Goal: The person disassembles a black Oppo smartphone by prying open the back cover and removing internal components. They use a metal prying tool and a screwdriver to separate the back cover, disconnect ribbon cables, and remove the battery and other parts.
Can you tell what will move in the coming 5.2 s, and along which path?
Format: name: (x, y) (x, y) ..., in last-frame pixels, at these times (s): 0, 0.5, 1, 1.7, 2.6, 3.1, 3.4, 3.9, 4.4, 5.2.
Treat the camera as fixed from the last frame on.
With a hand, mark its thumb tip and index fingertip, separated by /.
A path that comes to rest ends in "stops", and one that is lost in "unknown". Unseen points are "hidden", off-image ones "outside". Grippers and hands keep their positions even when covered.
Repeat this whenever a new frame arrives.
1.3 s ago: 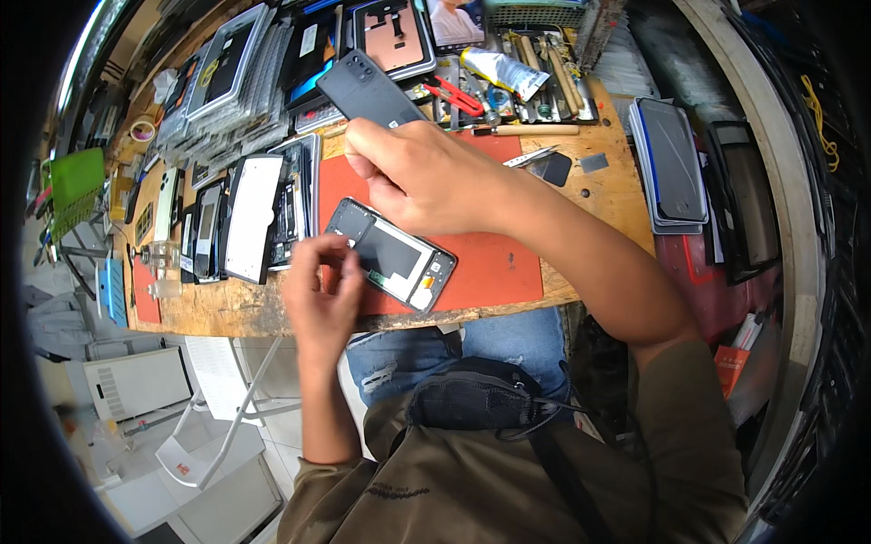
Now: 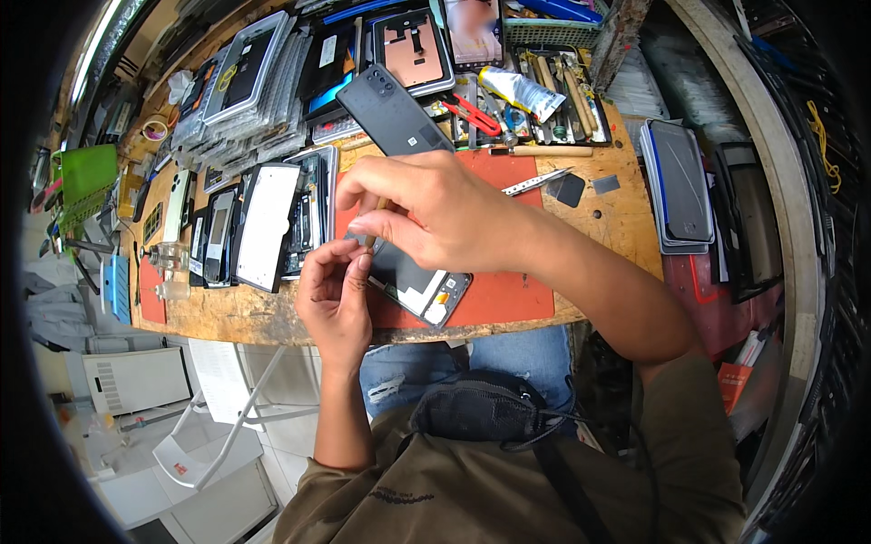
opened smartphone with exposed internals: (408, 273) (408, 273) (396, 228) (381, 227) stops
small brass-colored screwdriver: (373, 228) (404, 200) (439, 188) hidden hidden hidden hidden hidden hidden hidden
left hand: (362, 259)/(353, 243) (428, 329)/(385, 300) (435, 285)/(375, 239) (329, 301)/(324, 300) (341, 298)/(338, 296) (354, 279)/(351, 272) (360, 281)/(354, 275) (367, 291)/(361, 281) (368, 284)/(365, 278) (423, 307)/(436, 270)
right hand: (360, 223)/(359, 203) (378, 205)/(360, 188) (424, 183)/(395, 165) (425, 253)/(403, 239) (425, 255)/(405, 242) (438, 268)/(407, 257) (440, 259)/(415, 240) (437, 262)/(415, 243) (435, 262)/(411, 246) (430, 260)/(410, 245)

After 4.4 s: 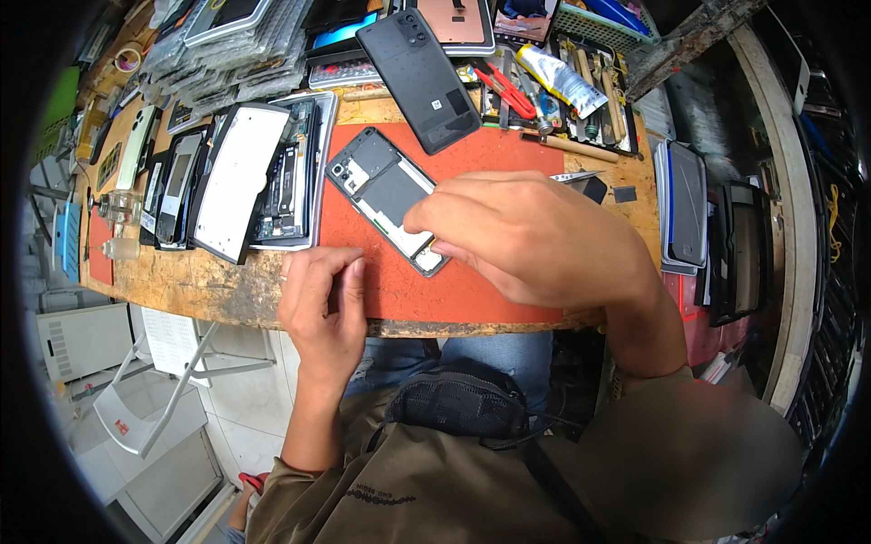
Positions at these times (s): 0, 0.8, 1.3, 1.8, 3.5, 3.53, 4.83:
left hand: (354, 262)/(354, 255) (416, 295)/(439, 256) (366, 265)/(365, 246) (386, 268)/(382, 245) (387, 302)/(399, 258) (388, 301)/(399, 256) (214, 181)/(210, 181)
right hand: (452, 251)/(429, 229) (448, 248)/(429, 228) (457, 248)/(458, 228) (464, 248)/(447, 225) (415, 299)/(388, 268) (418, 297)/(393, 268) (445, 267)/(440, 245)

